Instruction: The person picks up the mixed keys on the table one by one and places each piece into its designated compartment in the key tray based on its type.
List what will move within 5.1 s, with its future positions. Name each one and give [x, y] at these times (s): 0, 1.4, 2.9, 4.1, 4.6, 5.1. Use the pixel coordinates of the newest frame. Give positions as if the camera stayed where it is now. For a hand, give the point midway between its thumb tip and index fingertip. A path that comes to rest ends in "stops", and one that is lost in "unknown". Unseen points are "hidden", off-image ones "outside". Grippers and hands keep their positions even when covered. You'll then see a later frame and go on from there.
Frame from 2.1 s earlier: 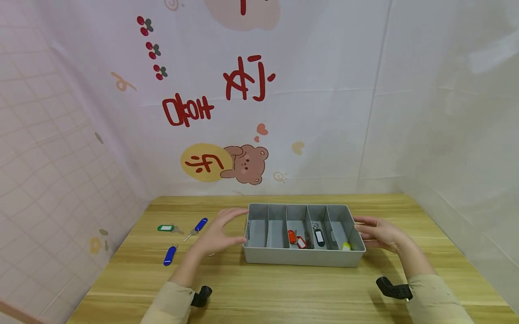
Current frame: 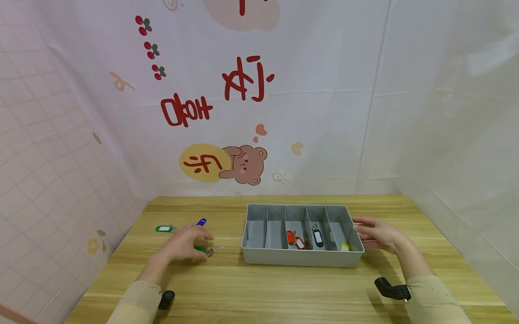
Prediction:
key with green tag: [206, 249] [209, 250] [213, 247] [232, 227] [243, 220] [259, 217]
left hand: [210, 251] [207, 254] [215, 241] [231, 217] [244, 210] [261, 206]

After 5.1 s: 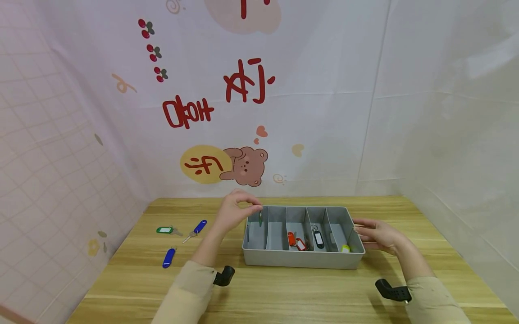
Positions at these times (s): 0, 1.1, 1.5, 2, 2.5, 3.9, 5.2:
key with green tag: [260, 218] [274, 220] [273, 223] [275, 230] [276, 236] stops
left hand: [262, 207] [277, 211] [278, 214] [281, 216] [281, 214] [259, 208] [198, 209]

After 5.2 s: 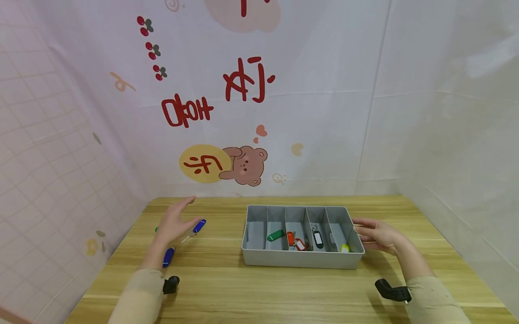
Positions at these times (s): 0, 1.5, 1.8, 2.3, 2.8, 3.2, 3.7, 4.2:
key with green tag: [157, 229] [157, 229] [157, 229] [165, 229] [166, 233] [167, 237] [165, 241] [164, 241]
left hand: [198, 209] [173, 222] [173, 225] [170, 229] [168, 233] [167, 235] stops

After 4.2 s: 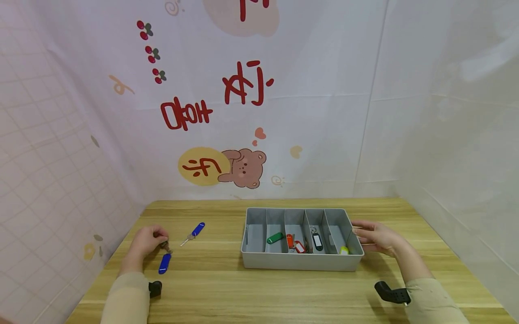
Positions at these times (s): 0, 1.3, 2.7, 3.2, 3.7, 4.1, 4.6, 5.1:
key with green tag: [164, 244] [176, 233] [211, 222] [229, 216] [251, 216] [267, 222] [273, 231] [276, 232]
left hand: [165, 240] [173, 224] [210, 215] [228, 208] [251, 208] [268, 215] [277, 223] [279, 226]

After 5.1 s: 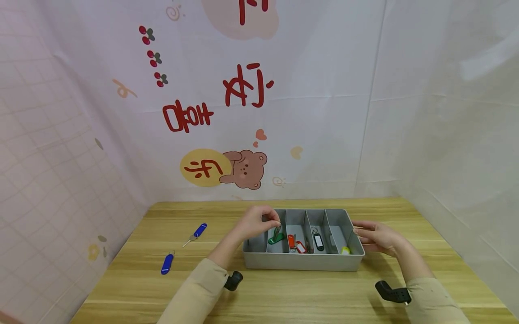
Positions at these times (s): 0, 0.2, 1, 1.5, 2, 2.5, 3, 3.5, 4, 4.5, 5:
key with green tag: [277, 232] [275, 248] stops
left hand: [280, 226] [281, 225] [254, 226] [229, 228] [202, 230] [184, 237] [174, 246] [171, 253] stops

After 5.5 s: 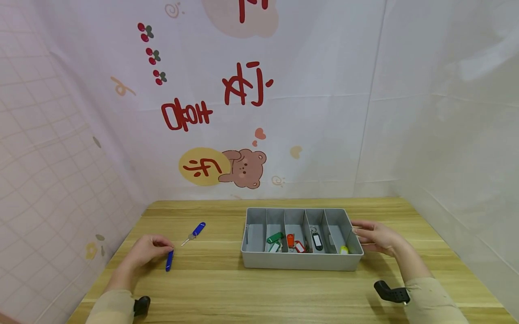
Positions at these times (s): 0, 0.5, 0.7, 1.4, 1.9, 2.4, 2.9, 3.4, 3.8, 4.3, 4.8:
key with blue tag: [170, 260] [172, 256] [175, 251] [192, 237] [201, 230] [215, 221] [233, 217] [245, 219] [249, 222] [252, 229] [256, 243]
left hand: [172, 251] [174, 246] [177, 242] [189, 231] [199, 222] [213, 214] [233, 209] [245, 210] [250, 214] stops

